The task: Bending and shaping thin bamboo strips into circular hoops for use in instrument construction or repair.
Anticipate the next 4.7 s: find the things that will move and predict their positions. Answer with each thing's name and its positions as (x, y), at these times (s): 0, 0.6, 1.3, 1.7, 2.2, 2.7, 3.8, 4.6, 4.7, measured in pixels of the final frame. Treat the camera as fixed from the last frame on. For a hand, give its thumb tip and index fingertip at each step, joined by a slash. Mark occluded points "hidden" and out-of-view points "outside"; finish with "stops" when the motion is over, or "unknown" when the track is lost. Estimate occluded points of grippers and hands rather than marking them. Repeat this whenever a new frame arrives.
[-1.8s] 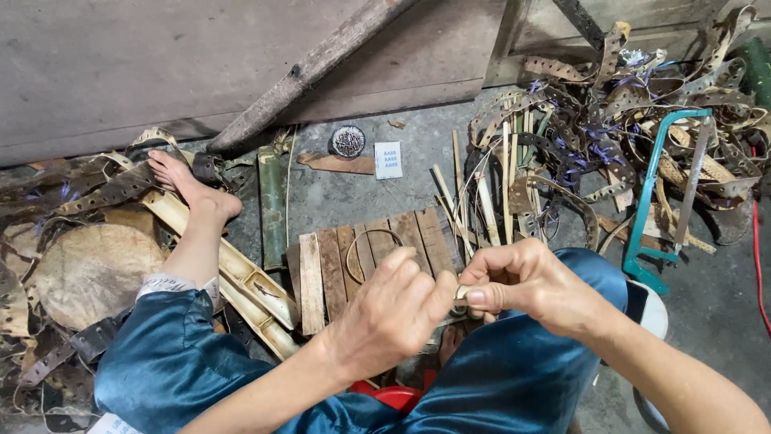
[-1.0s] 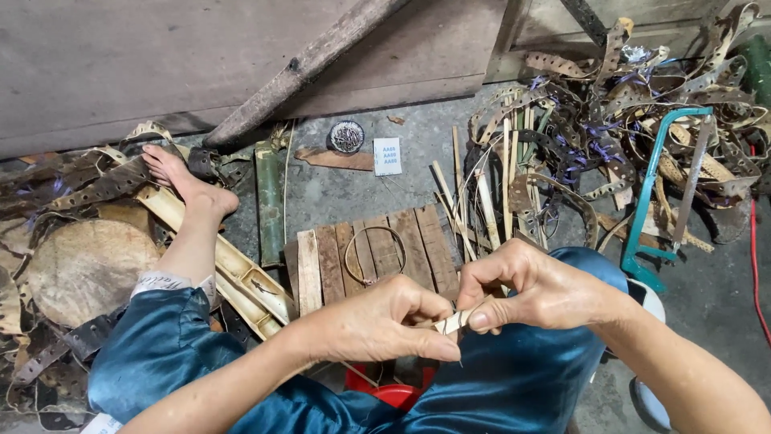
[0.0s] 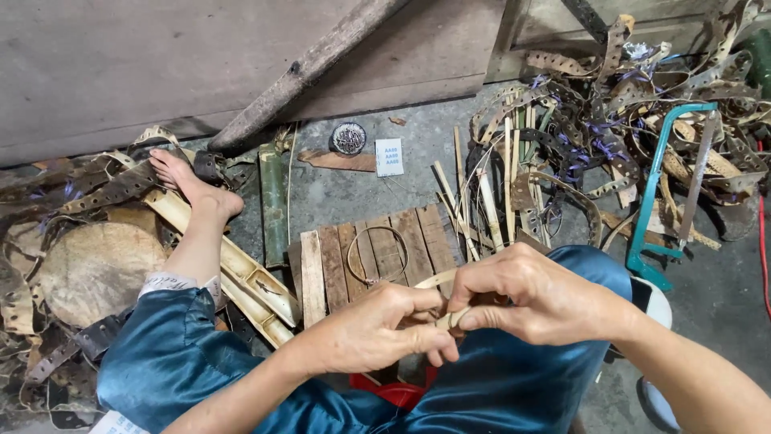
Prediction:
bamboo strip hoop: (446, 301) (449, 298) (438, 256) (440, 256) (426, 227) (413, 215) (249, 185) (408, 235) (406, 240)
thin binding wire: (449, 321) (452, 296) (464, 239) (466, 239) (467, 253) hidden hidden (453, 288) (451, 300)
left hand: (454, 338)/(457, 344) (448, 311)/(441, 325) (429, 276)/(449, 275) (436, 274)/(452, 260) (433, 259)/(439, 241) (415, 255)/(428, 250) (299, 246)/(235, 257) (424, 283)/(432, 281) (428, 293)/(429, 287)
right hand: (453, 329)/(456, 325) (457, 301)/(455, 300) (461, 259)/(467, 247) (470, 269)/(473, 265) (476, 253)/(468, 261) (528, 236)/(525, 215) (623, 367)/(628, 362) (506, 251)/(491, 215) (466, 257)/(450, 224)

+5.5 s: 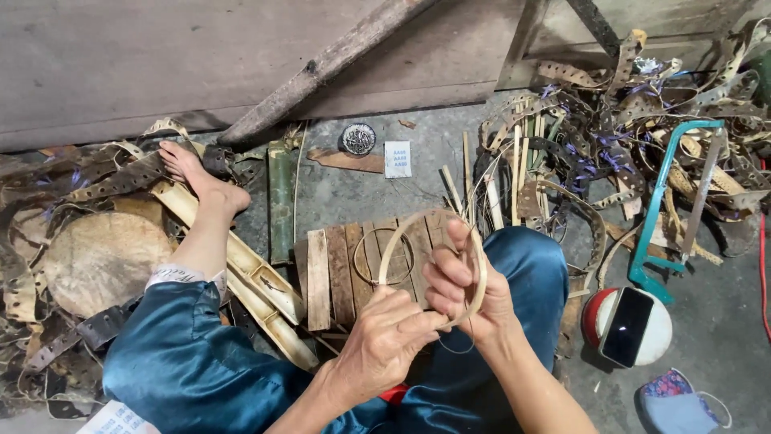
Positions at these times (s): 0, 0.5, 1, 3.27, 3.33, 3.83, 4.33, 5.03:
bamboo strip hoop: (431, 268) (408, 252) (404, 222) (476, 276) (471, 273) (469, 270) (473, 276) (477, 288)
thin binding wire: (455, 347) (444, 317) (476, 286) hidden hidden (487, 265) (486, 288) (496, 307)
left hand: (440, 327)/(448, 321) (429, 309)/(424, 302) (436, 269)/(429, 260) unknown
right hand: (463, 255)/(450, 227) (456, 269)/(452, 244) (561, 295)/(547, 275) (501, 252)/(467, 260) (501, 251)/(468, 259) (540, 228)/(504, 239) (566, 263)/(522, 266) (575, 273)/(530, 280)

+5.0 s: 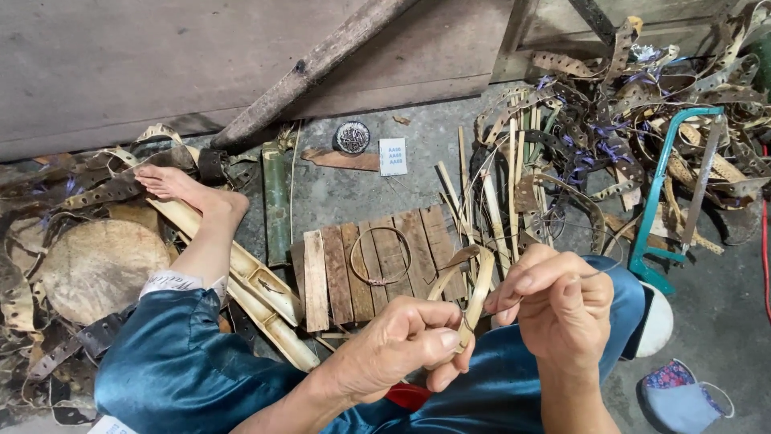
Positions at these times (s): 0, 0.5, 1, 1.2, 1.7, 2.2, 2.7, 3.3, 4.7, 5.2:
bamboo strip hoop: (465, 294) (465, 297) (449, 308) (403, 240) (389, 227) (372, 219) (370, 226) (386, 223) (384, 216) (368, 217)
thin binding wire: (484, 313) (486, 314) (473, 306) (461, 291) (455, 277) (438, 260) (430, 265) (446, 249) (445, 240) (417, 243)
left hand: (465, 336)/(462, 368) (470, 342)/(498, 360) (470, 328)/(483, 343) (445, 292)/(454, 291) (436, 276)/(432, 282) (426, 255)/(427, 261) (417, 248)/(412, 263) (425, 255)/(423, 266) (420, 244)/(405, 267) (411, 245)/(405, 253)
right hand: (562, 278)/(518, 286) (564, 285)/(520, 286) (528, 294)/(488, 299) (505, 275)/(471, 280) (495, 266)/(467, 274) (462, 252)/(441, 268) (444, 259)/(427, 271) (456, 233)/(441, 256) (449, 228)/(445, 246) (417, 244)/(414, 262)

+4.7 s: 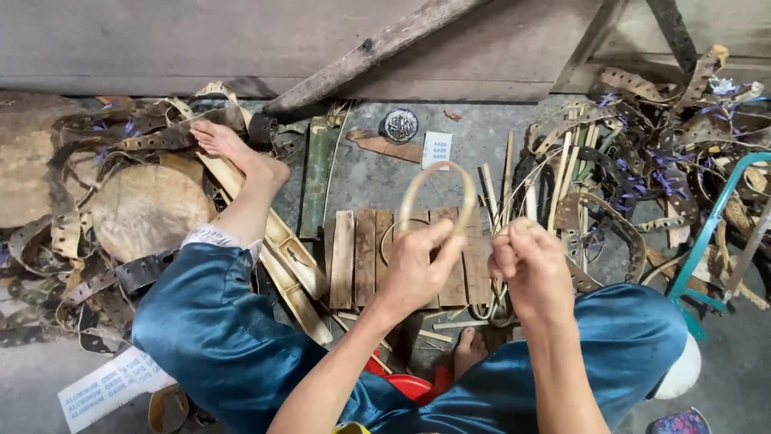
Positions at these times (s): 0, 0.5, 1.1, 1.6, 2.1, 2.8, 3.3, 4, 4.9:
bamboo strip hoop: (436, 207) (416, 205) (430, 210) (415, 204) (430, 208) (468, 221) (440, 215) (459, 233) (500, 237)
thin binding wire: (492, 241) (463, 239) (488, 230) (470, 225) (485, 260) (501, 256) (496, 251) (494, 263) (505, 264)
left hand: (467, 241)/(448, 261) (454, 241)/(447, 248) (461, 243)/(441, 261) (452, 229)/(456, 219) (455, 251)/(470, 220) (478, 268)/(488, 277) (461, 250)/(464, 255) (469, 258)/(479, 258) (504, 286)/(496, 309)
right hand: (499, 230)/(491, 248) (464, 241)/(456, 258) (504, 221)/(489, 238) (479, 225)/(467, 232) (476, 246)/(461, 238) (525, 239)/(506, 246) (513, 251)/(497, 252) (512, 267)/(490, 265) (499, 252)/(499, 257)

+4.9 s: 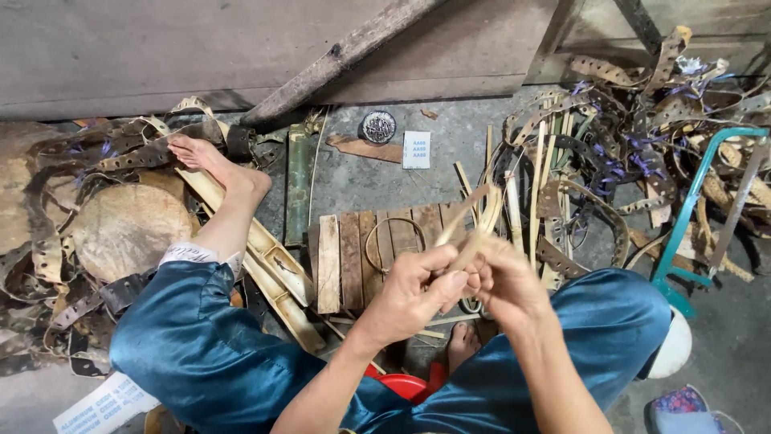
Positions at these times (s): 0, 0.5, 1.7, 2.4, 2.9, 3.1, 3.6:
bamboo strip hoop: (470, 229) (430, 218) (412, 242) (394, 246) (414, 269) (430, 252) (401, 242)
thin binding wire: (479, 256) (475, 241) hidden hidden (433, 241) (443, 250) (404, 241)
left hand: (473, 276)/(467, 299) (456, 251)/(446, 263) (436, 263)/(443, 276) (425, 269)/(430, 281) (459, 320)/(453, 323) (472, 307)/(467, 285) (444, 288)/(441, 260)
right hand: (473, 244)/(473, 249) (476, 235)/(468, 248) (512, 198)/(508, 218) (506, 218)/(493, 217) (480, 280)/(463, 237) (477, 262)/(461, 239) (453, 244)/(431, 228)

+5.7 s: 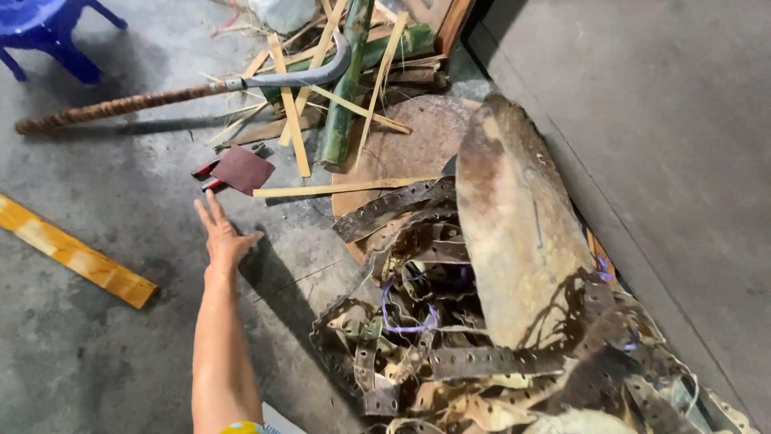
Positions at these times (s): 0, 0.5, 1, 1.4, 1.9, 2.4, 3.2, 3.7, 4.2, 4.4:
red-handled pliers: (212, 177) (205, 171) (286, 249) outside hidden hidden hidden hidden outside hidden
maroon sandpaper square: (242, 170) (242, 170) (363, 270) outside stops
left hand: (261, 238)/(209, 192) (243, 205)/(200, 168) (284, 273)/(287, 271) outside unknown

